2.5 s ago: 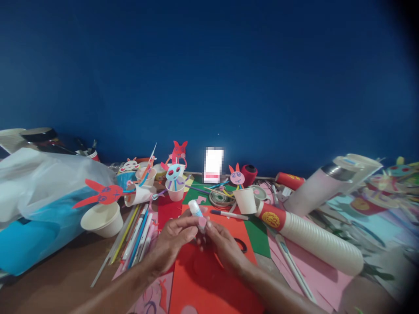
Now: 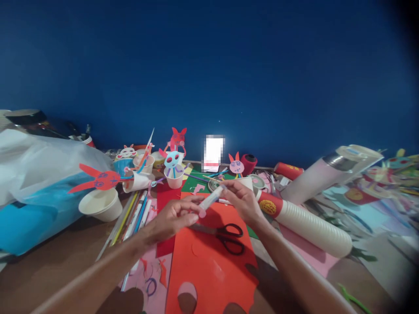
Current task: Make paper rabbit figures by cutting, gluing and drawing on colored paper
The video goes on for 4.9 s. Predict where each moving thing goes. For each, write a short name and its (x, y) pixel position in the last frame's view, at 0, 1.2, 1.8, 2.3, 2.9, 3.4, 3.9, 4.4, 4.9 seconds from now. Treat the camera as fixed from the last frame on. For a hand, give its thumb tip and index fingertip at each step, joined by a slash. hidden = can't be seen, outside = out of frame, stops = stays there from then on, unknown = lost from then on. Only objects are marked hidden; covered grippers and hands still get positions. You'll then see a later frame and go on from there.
white glue stick: (211, 199) hidden hidden (179, 218) (175, 216) hidden hidden hidden hidden
red paper rabbit head cutout: (200, 249) hidden hidden hidden hidden (202, 219) stops
small pink paper eye: (202, 213) (193, 197) (202, 206) (211, 198) (207, 201) (208, 200) (205, 214) (204, 218) (205, 213)
left hand: (197, 215)/(206, 216) (184, 200)/(193, 192) (196, 212)/(205, 205) (195, 241)/(187, 244) (193, 253)/(196, 245) (198, 223)/(197, 221) (199, 218)/(202, 220) (204, 218)/(207, 217) (205, 218)/(208, 219)
right hand: (221, 192)/(218, 188) (209, 202)/(205, 202) (207, 206)/(205, 206) (216, 197)/(214, 199) (213, 199)/(211, 203) (213, 197)/(213, 203) (210, 210)/(208, 214) stops

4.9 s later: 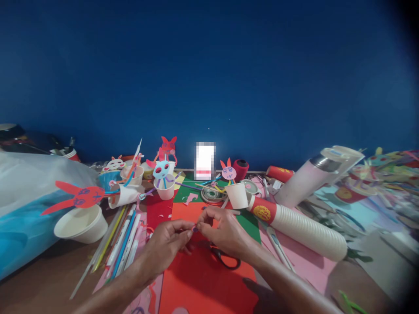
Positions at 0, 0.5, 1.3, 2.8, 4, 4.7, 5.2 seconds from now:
red paper rabbit head cutout: (196, 235) (195, 235) (195, 236) (195, 237) (193, 233) (194, 226) (192, 221)
small pink paper eye: (196, 226) (195, 228) hidden (195, 228) (191, 227) (192, 222) (189, 216)
left hand: (196, 232)/(200, 232) (197, 233)/(200, 232) (194, 234)/(201, 229) (195, 230)/(198, 232) (190, 222)/(191, 230) (190, 223)/(190, 231) (186, 218)/(186, 226)
right hand: (203, 224)/(202, 229) (202, 224)/(201, 228) (201, 225)/(201, 229) (199, 225)/(201, 231) (197, 225)/(201, 230) (199, 218)/(202, 225) (199, 216)/(202, 224)

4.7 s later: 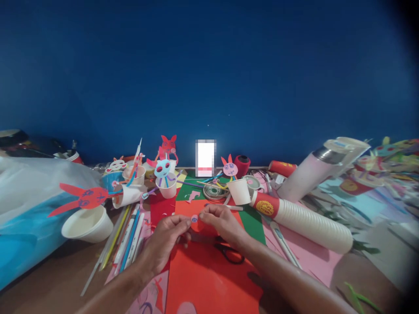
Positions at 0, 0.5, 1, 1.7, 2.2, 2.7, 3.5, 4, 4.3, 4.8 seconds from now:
red paper rabbit head cutout: (196, 223) (194, 218) (169, 201) (177, 207) (176, 207) (180, 210) (191, 221) (193, 225) (194, 226) (198, 229)
small pink paper eye: (194, 219) (191, 214) (167, 198) (174, 204) (173, 204) (177, 206) (188, 218) (189, 221) (190, 223) (195, 226)
small pink paper eye: hidden hidden (189, 223) hidden hidden hidden (208, 217) (205, 221) (208, 218) (207, 216)
left hand: (193, 220)/(193, 228) (188, 215)/(189, 223) (173, 204)/(170, 208) (179, 210)/(176, 212) (179, 209)/(175, 212) (182, 211)/(178, 215) (193, 221)/(192, 226) (194, 225)/(194, 229) (194, 224)/(195, 231) (195, 232)/(197, 225)
right hand: (201, 215)/(204, 222) (201, 213)/(204, 220) (201, 215)/(197, 219) (187, 222)/(190, 223) (190, 221)/(189, 221) (191, 223)/(191, 221) (208, 219)/(208, 217) (206, 221)/(206, 221) (207, 217)/(209, 216) (207, 216)/(209, 216)

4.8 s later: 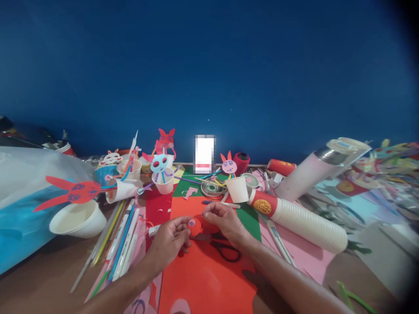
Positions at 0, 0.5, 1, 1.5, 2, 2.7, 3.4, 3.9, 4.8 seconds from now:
red paper rabbit head cutout: (194, 227) (197, 233) (195, 240) stops
small pink paper eye: (192, 223) (194, 231) (195, 237) stops
small pink paper eye: (204, 215) (206, 210) (205, 209) (199, 222) (198, 220) (166, 197) (170, 198) (173, 195) (186, 200)
left hand: (192, 230)/(193, 222) (194, 232)/(197, 228) (193, 233)/(200, 233) (187, 230)/(200, 221) (190, 226)/(197, 223) (167, 197)/(166, 197) (168, 198)/(166, 198) (174, 196)/(172, 196) (184, 198)/(182, 197)
right hand: (204, 214)/(206, 214) (205, 210)/(206, 210) (206, 208)/(208, 209) (199, 220)/(202, 221) (201, 219)/(200, 220) (206, 225)/(202, 231) (191, 266)/(191, 271) outside (220, 201)/(218, 203)

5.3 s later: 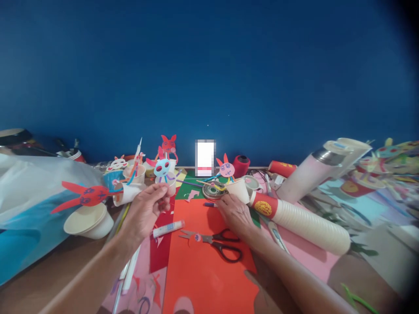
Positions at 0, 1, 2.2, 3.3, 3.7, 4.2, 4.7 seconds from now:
white glue stick: (168, 229) (183, 213) (175, 201) (176, 199) stops
left hand: (168, 189)/(167, 189) (186, 210)/(187, 214) (181, 202)/(181, 205) (181, 203)/(181, 206) (179, 202)/(181, 204) (181, 202)/(182, 204) (182, 205)/(185, 204)
right hand: (220, 205)/(218, 206) (193, 212)/(190, 209) (205, 203)/(202, 198) (180, 215)/(181, 215) (185, 209)/(185, 214) (188, 204)/(187, 215) (191, 200)/(183, 218)

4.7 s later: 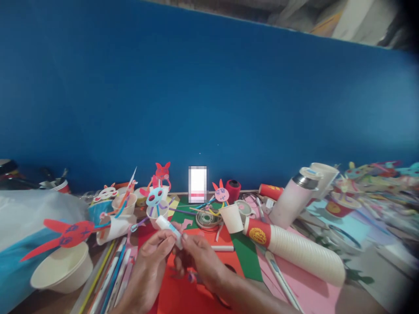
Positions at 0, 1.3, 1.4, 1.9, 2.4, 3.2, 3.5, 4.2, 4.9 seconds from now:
white glue stick: (170, 230) (208, 215) (203, 214) (196, 228) (195, 232) (194, 231) stops
left hand: (177, 238)/(180, 237) (178, 232)/(177, 233) (177, 232)/(178, 231) (176, 239)/(179, 228) (178, 243)/(183, 228) (179, 246)/(184, 233) (176, 243)/(181, 231) (176, 245)/(182, 230) (179, 248)/(185, 230)
right hand: (186, 232)/(178, 253) (219, 202)/(210, 210) (213, 205)/(207, 210) (194, 232)/(192, 225) (192, 237)/(189, 229) (191, 235)/(189, 229) stops

